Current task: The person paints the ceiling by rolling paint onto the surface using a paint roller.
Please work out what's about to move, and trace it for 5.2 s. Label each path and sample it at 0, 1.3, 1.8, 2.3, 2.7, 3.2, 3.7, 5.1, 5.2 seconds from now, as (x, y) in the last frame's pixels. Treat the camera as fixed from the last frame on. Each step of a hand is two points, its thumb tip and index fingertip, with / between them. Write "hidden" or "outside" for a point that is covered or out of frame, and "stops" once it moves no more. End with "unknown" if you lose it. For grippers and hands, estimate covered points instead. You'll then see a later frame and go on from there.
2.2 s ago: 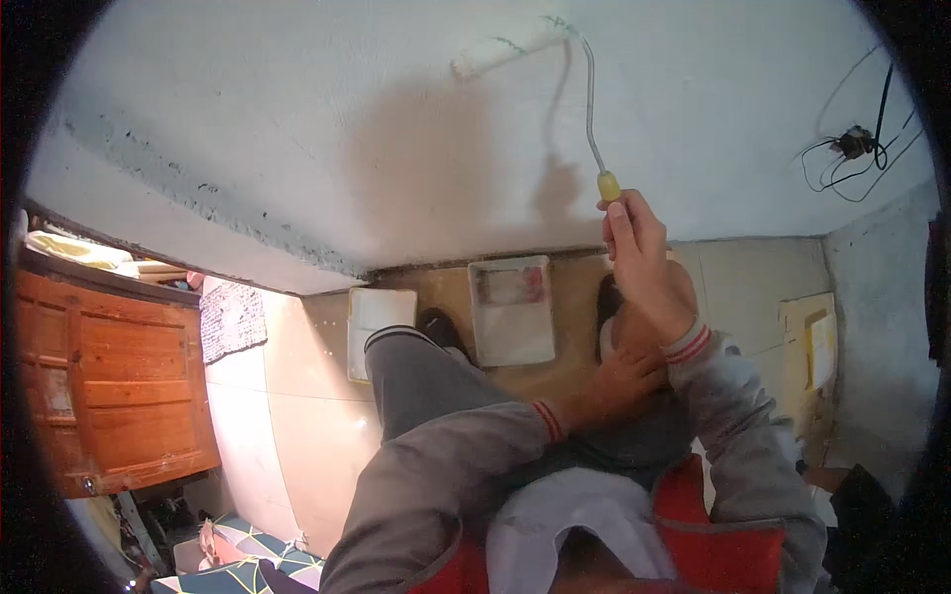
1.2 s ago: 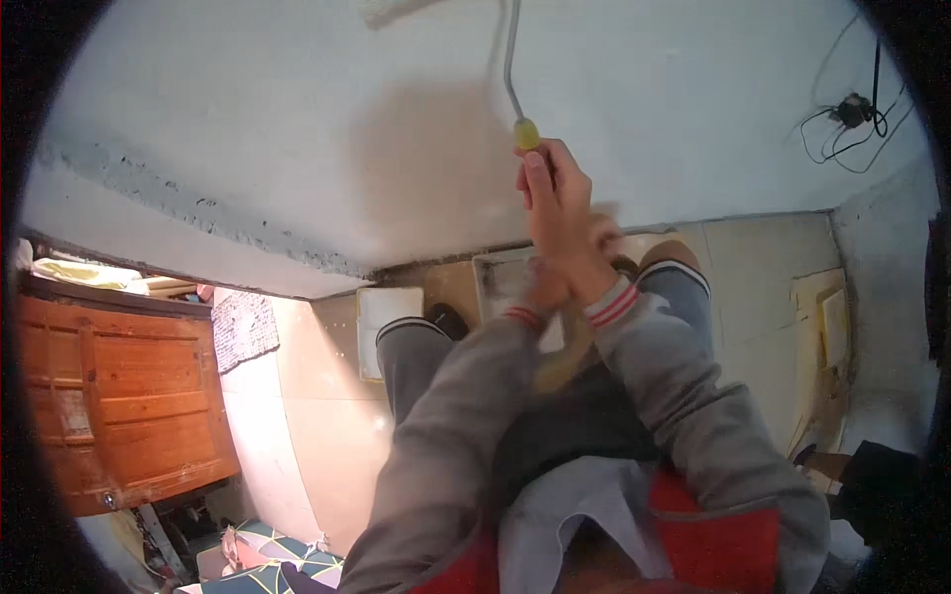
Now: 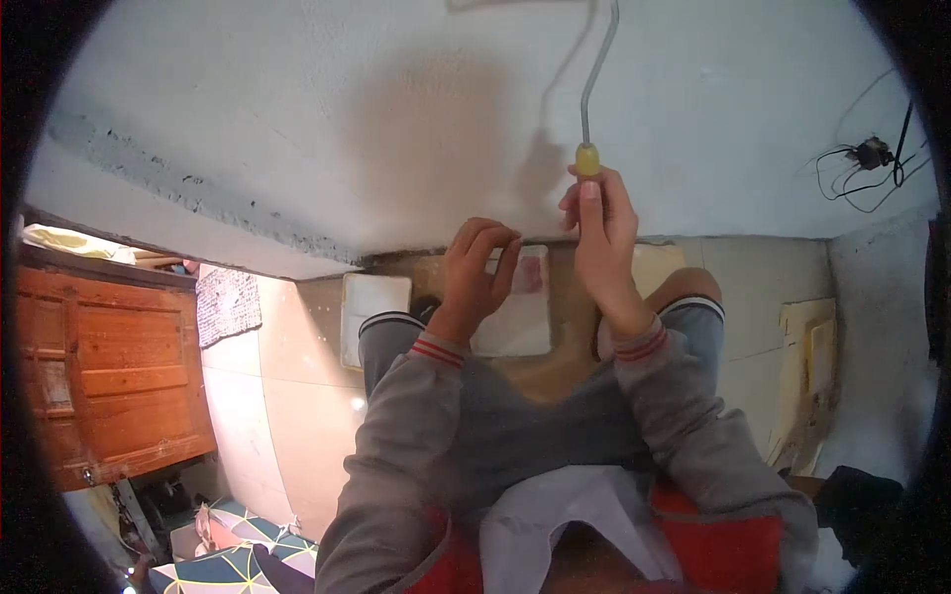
paint roller with yellow-tipped handle: (587, 92) (569, 178) (576, 144) (564, 174) (567, 149) (564, 200) (563, 192) (588, 126) (593, 118)
left hand: (512, 240)/(511, 234) (511, 237)/(511, 234) (515, 241)/(511, 239) (524, 254)/(520, 254) (539, 567)/(562, 566) (533, 488)/(522, 486) outside/(648, 592) (543, 294)/(533, 290) (556, 315)/(547, 307)
right hand: (589, 183)/(573, 176) (564, 232)/(557, 235) (575, 205)/(563, 205) (562, 223)/(553, 223) (567, 209)/(555, 209) (559, 231)/(552, 234) (561, 212)/(550, 212) (578, 198)/(564, 200) (583, 196)/(570, 192)

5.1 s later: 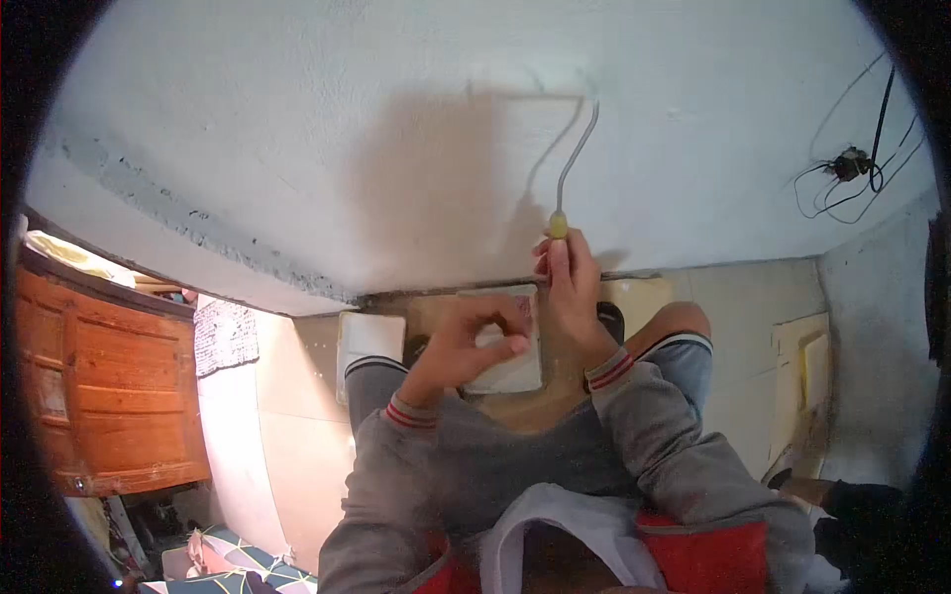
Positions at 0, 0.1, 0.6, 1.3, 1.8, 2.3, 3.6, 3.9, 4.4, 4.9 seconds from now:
paint roller with yellow-tipped handle: (565, 171) (568, 164) (550, 215) (555, 179) (547, 235) (565, 133) (547, 163) (552, 158) (546, 255) (537, 192)
left hand: (522, 331)/(513, 328) (535, 350)/(527, 343) (502, 298)/(501, 280) (490, 278)/(491, 259) (495, 274)/(498, 256) (482, 274)/(482, 256) (477, 273)/(476, 256) stops
right hand: (556, 240)/(544, 242) (560, 238)/(549, 235) (547, 263)/(540, 261) (553, 238)/(542, 237) (544, 278)/(534, 279) (562, 209)/(545, 215) (541, 235)/(527, 243) (551, 224)/(533, 234) (547, 300)/(538, 309) (535, 255)/(523, 262)

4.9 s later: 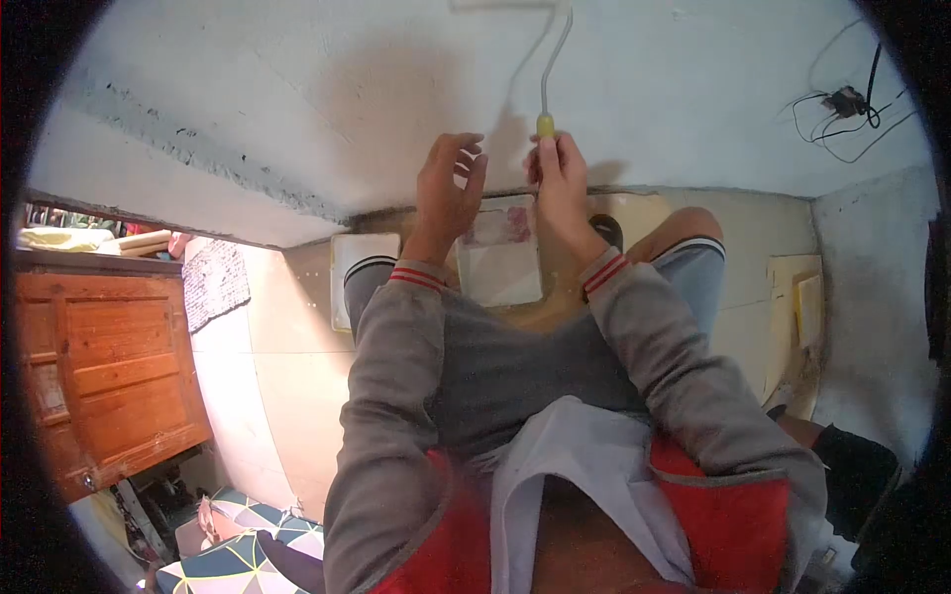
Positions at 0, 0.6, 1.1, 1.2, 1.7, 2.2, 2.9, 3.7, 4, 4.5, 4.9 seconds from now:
paint roller with yellow-tipped handle: (545, 76) (537, 112) (535, 126) (533, 97) (526, 48) (529, 166) (518, 40) (525, 131) (514, 34) (523, 136) (566, 92)
right hand: (544, 135)/(531, 146) (535, 165)/(525, 177) (538, 179)/(529, 189) (535, 155)/(528, 166) (531, 109)/(521, 121) (530, 208)/(519, 215) (520, 104)/(509, 117) (529, 180)/(519, 193) (520, 98)/(508, 112) (529, 179)/(519, 188) (568, 149)/(558, 160)

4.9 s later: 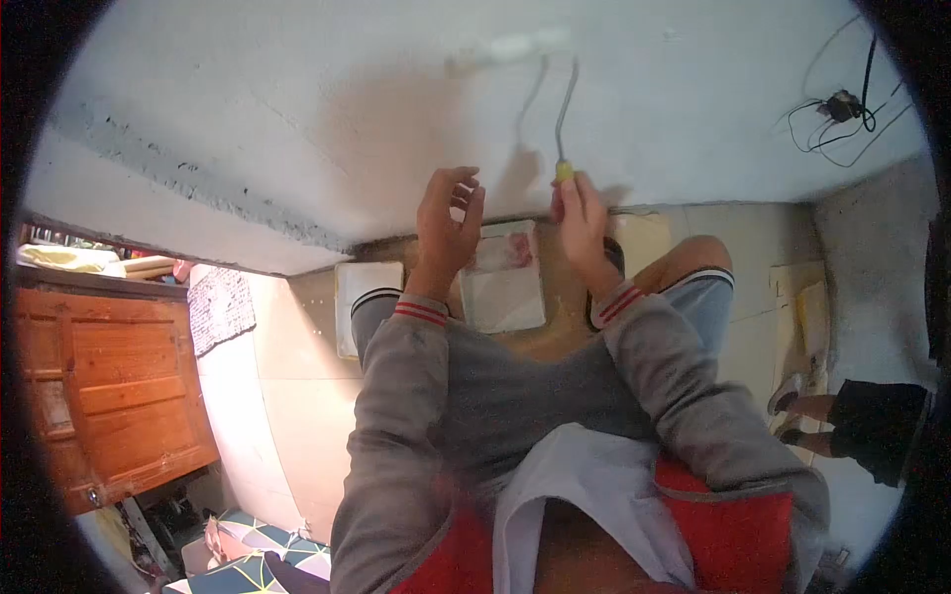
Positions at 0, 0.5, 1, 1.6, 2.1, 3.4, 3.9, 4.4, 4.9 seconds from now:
paint roller with yellow-tipped handle: (560, 122) (623, 105) (613, 128) (595, 140) (601, 171) (685, 97) (646, 142) (635, 153) (666, 95)
left hand: (478, 188)/(475, 172) (525, 184)/(526, 167) (579, 185)/(581, 168) (573, 181)/(575, 167) (568, 175)/(569, 163) (605, 198)/(608, 176) (600, 199)/(603, 174) stops
right hand: (564, 180)/(555, 191) (624, 156)/(605, 165) (617, 180)/(609, 185) (596, 188)/(590, 196) (604, 217)/(592, 234) (680, 149)/(663, 160) (645, 180)/(633, 192) (634, 190)/(625, 202) (661, 139)/(646, 152)

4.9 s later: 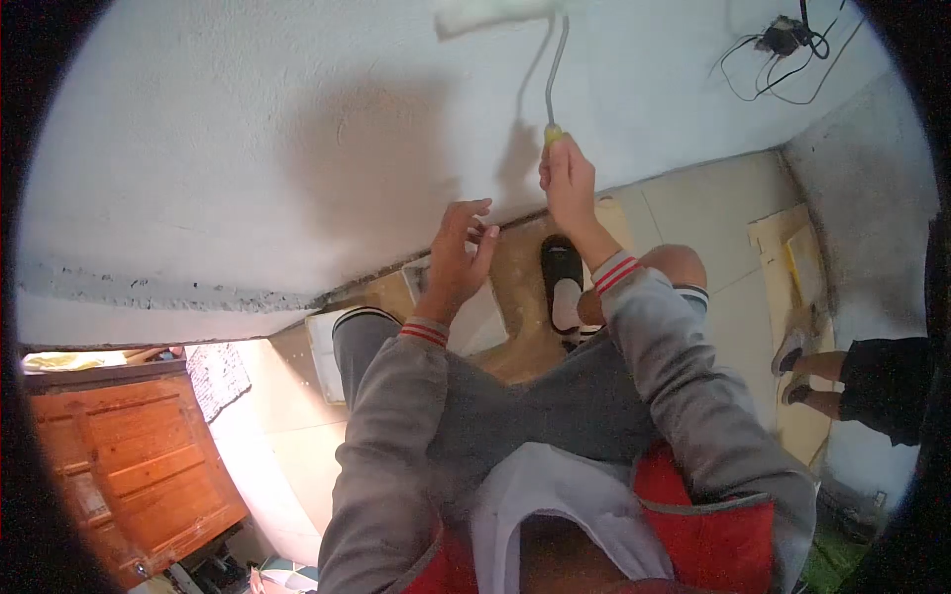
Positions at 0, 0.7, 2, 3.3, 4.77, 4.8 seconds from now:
paint roller with yellow-tipped handle: (550, 86) (538, 139) (524, 213) (485, 318) (460, 324) (464, 330)
left hand: (492, 229)/(487, 202) (490, 227)/(485, 200) (463, 230)/(452, 202) (382, 312)/(377, 307) (377, 321)/(373, 314) (378, 321)/(374, 314)
right hand: (553, 140)/(542, 158) (544, 184)/(540, 196) (531, 249)/(532, 261) (488, 330)/(494, 342) (465, 333)/(472, 348) (469, 336)/(473, 352)

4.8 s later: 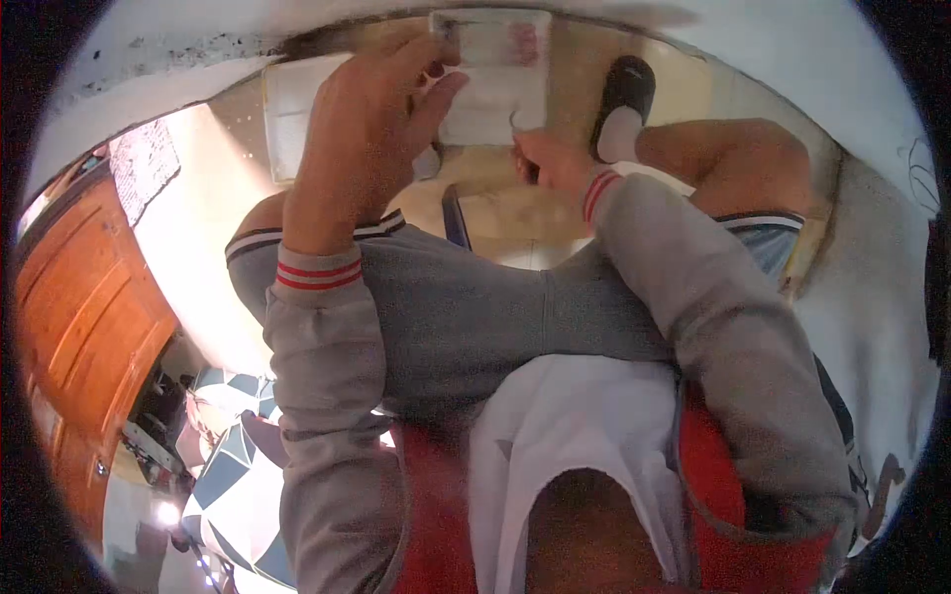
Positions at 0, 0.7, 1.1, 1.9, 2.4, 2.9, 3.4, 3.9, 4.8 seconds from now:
paint roller with yellow-tipped handle: (513, 120) (490, 64) outside hidden hidden hidden outside hidden outside
left hand: (459, 84)/(450, 68) (476, 76)/(467, 47) (373, 58)/(307, 3) outside (279, 4)/outside outside outside outside outside
right hand: (514, 130)/(518, 154) (497, 106)/(508, 114) (564, 121)/(546, 115) unknown

